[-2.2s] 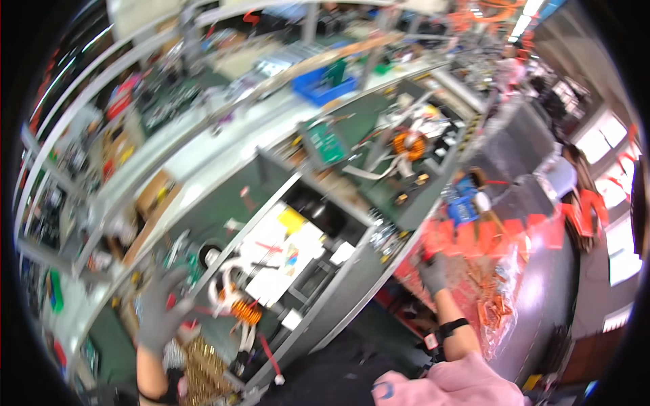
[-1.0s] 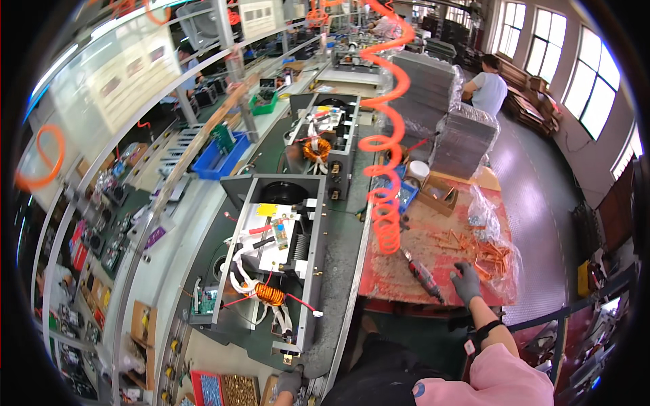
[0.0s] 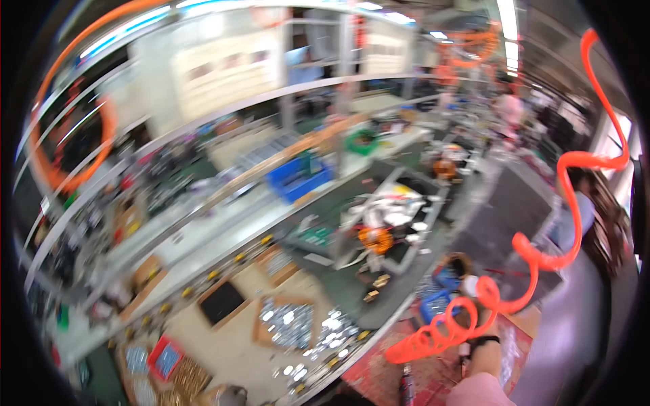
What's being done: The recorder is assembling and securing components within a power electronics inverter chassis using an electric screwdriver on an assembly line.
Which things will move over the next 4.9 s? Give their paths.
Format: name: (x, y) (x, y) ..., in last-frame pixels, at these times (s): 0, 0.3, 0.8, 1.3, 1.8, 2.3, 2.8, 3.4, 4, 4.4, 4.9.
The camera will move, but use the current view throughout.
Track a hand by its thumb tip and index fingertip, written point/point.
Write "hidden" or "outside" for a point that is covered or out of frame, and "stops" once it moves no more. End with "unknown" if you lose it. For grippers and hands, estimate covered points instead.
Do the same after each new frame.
long red brush: hidden hidden hidden (525, 393) outside outside (173, 390) (197, 371) (188, 393) (194, 403) outside
gray inverter chassis with fan and heat sink: hidden hidden hidden (99, 398) (133, 396) (177, 391) (198, 375) (208, 373) (223, 367) (231, 367) (245, 357)
green pallet: hidden (107, 382) (108, 385) (115, 373) (153, 367) (186, 354) (211, 338) (219, 335) (230, 325) (232, 321) (245, 317)
left hand: (245, 391)/(241, 388) outside/(190, 405) outside outside outside outside/(159, 393) (222, 400)/(196, 382) (222, 401)/(196, 383) (217, 399)/(188, 381) (217, 399)/(189, 381) (218, 398)/(196, 386)
right hand: (466, 268)/(473, 260) (293, 299)/(295, 288) (283, 309)/(289, 299) (527, 387)/(541, 382) (431, 403)/(445, 373) outside/(197, 400) (187, 382)/(185, 379) (208, 358)/(211, 361) (197, 383)/(197, 379) (207, 396)/(199, 391) outside

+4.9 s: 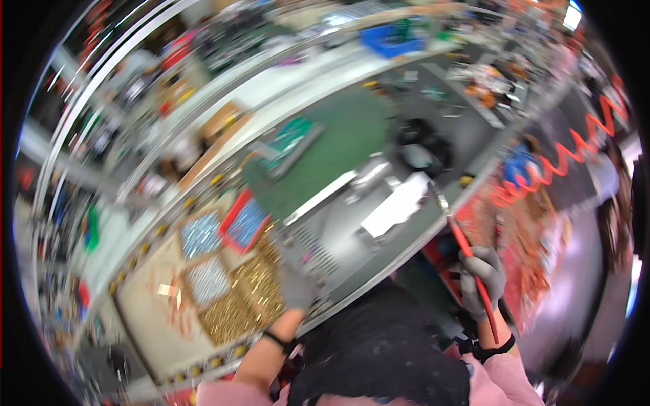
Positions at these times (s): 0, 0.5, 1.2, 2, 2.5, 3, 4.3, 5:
long red brush: (468, 259) (582, 179) hidden hidden hidden hidden (544, 146) (544, 146)
bent copper bar: hidden hidden hidden hidden hidden (183, 325) (209, 294) (203, 303)
left hand: (317, 270)/(283, 263) (330, 240)/(316, 235) (317, 261)/(289, 266) (223, 307)/(221, 310) (203, 319)/(203, 313) (194, 315)/(195, 317) (206, 298)/(198, 285) (202, 305)/(196, 295)
right hand: (467, 270)/(469, 259) (567, 187)/(572, 174) (532, 161)/(532, 155) (542, 197)/(545, 189) (548, 207)/(548, 202) (443, 217)/(441, 213) (445, 164)/(443, 159) (423, 155)/(418, 156)

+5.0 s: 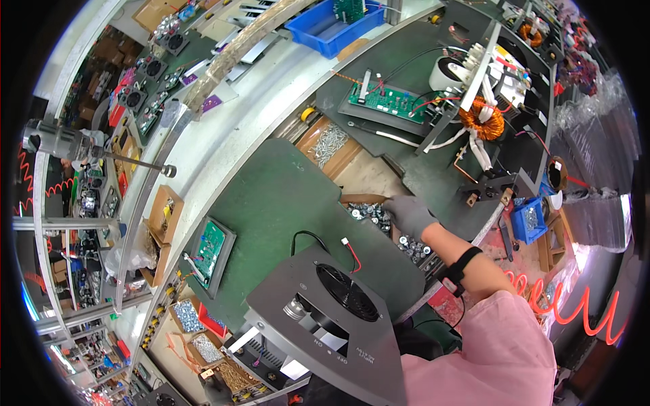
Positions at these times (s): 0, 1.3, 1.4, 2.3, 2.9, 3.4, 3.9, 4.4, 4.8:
bent copper bar: (207, 374) (250, 391) (250, 390) (247, 350) (213, 366) (226, 343) (225, 337) (227, 336) (230, 333)
left hand: (207, 376)/(200, 369) (238, 386)/(240, 386) (239, 386)/(241, 385) (239, 352)/(241, 352) (221, 371)/(221, 368) (231, 352)/(230, 345) (230, 347)/(228, 340) (232, 346)/(229, 339) (234, 343)/(231, 338)
right hand: (392, 216)/(387, 214) (386, 214)/(380, 206) (388, 212)/(382, 204) (440, 342)/(441, 324) (246, 379)/(242, 372) (243, 351)/(245, 346) (245, 347)/(249, 342) (245, 343)/(249, 340) (250, 337)/(258, 331)

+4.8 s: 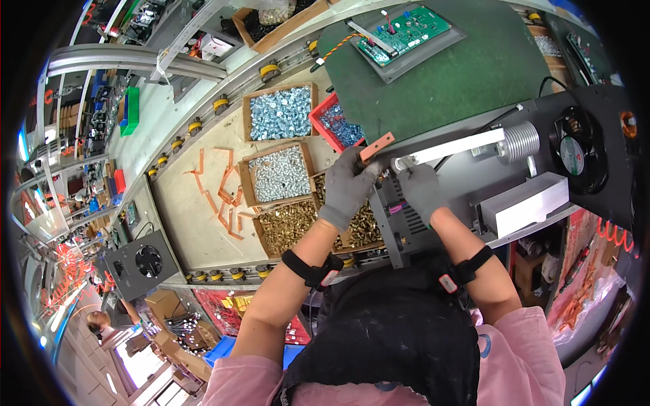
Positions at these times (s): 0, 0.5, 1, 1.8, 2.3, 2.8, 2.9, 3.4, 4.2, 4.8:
bent copper bar: (376, 147) (462, 127) (487, 124) (484, 146) (494, 170) (496, 180) (491, 179) (494, 181) (501, 172) (489, 169)
gray inverter chassis with fan and heat sink: (503, 181) (546, 167) (551, 161) (560, 161) stops
green pallet: (447, 108) (492, 95) (500, 94) stops
left hand: (375, 165)/(369, 156) (457, 149)/(449, 143) (479, 143)/(474, 141) (475, 163)/(475, 154) (488, 179)/(478, 167) (480, 177)/(477, 167) (442, 156)/(439, 149) (408, 145)/(405, 138) (498, 189)/(494, 177) (485, 175)/(474, 168)
right hand: (391, 168)/(398, 168) (463, 160)/(461, 158) (398, 186)/(397, 170) (466, 206)/(468, 196) (517, 177)/(514, 165) (510, 180)/(504, 170) (512, 177)/(507, 168) (513, 178)/(509, 168) (504, 176)/(497, 167) (502, 169)/(498, 161)

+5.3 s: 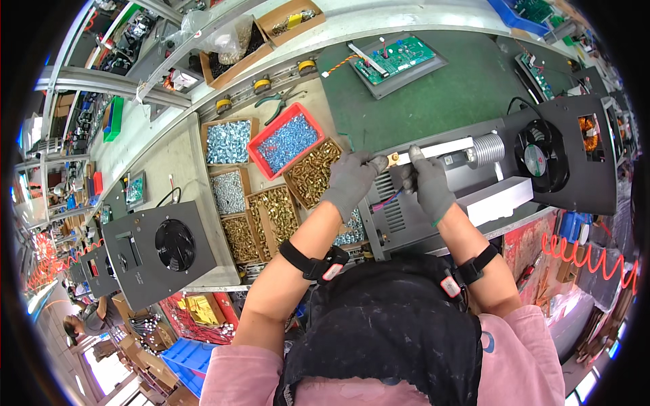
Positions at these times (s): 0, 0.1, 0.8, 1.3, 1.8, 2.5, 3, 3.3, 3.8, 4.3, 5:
red pneumatic screwdriver: hidden hidden hidden hidden hidden (528, 274) (580, 273) (573, 266) (440, 220) (427, 145) (414, 153)
orange coiled air hose: (588, 257) (588, 257) (588, 257) (588, 257) (588, 257) (588, 257) hidden hidden (629, 196) (605, 180) (592, 209)
left hand: (379, 161)/(369, 159) (380, 162)/(370, 162) (386, 158)/(373, 162) (385, 160)/(377, 160) (340, 203)/(334, 199) (341, 231)/(338, 227) (348, 231)/(348, 224) (322, 229)/(328, 221) (352, 216)/(359, 209) (392, 162)/(398, 161) (394, 177)/(403, 169)
right hand: (413, 147)/(407, 166) (413, 148)/(408, 167) (414, 147)/(409, 167) (397, 156)/(398, 172) (514, 223)/(497, 213) (517, 275)/(524, 276) (598, 263)/(597, 238) unknown

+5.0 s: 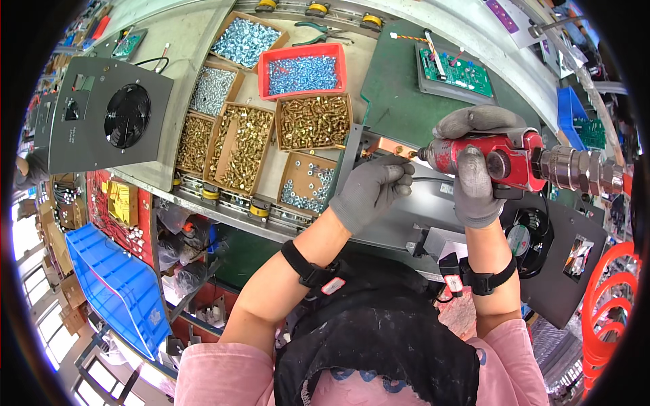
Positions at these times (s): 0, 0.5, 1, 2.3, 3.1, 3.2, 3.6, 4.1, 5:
red pneumatic screwdriver: (487, 158) (482, 164) (483, 161) (469, 160) (458, 158) (459, 156) (463, 153) (474, 166) (459, 317)
orange coiled air hose: (608, 310) (607, 320) (610, 310) (605, 334) (597, 337) (599, 330) (608, 313) (584, 329) (515, 338)
left hand: (397, 169)/(409, 168) (393, 169)/(404, 164) (388, 163)/(391, 171) (387, 163)/(399, 164) (390, 166)/(401, 163) (390, 168)/(401, 166) (348, 166)/(360, 168) (346, 151)/(355, 151) (350, 154)/(342, 114)
right hand: (461, 149)/(475, 115) (460, 155)/(471, 121) (463, 147)/(474, 120) (447, 147)/(462, 106) (428, 144)/(445, 116) (430, 144)/(446, 114) (437, 139)/(457, 114) (443, 142)/(470, 127) (453, 317)/(463, 312)

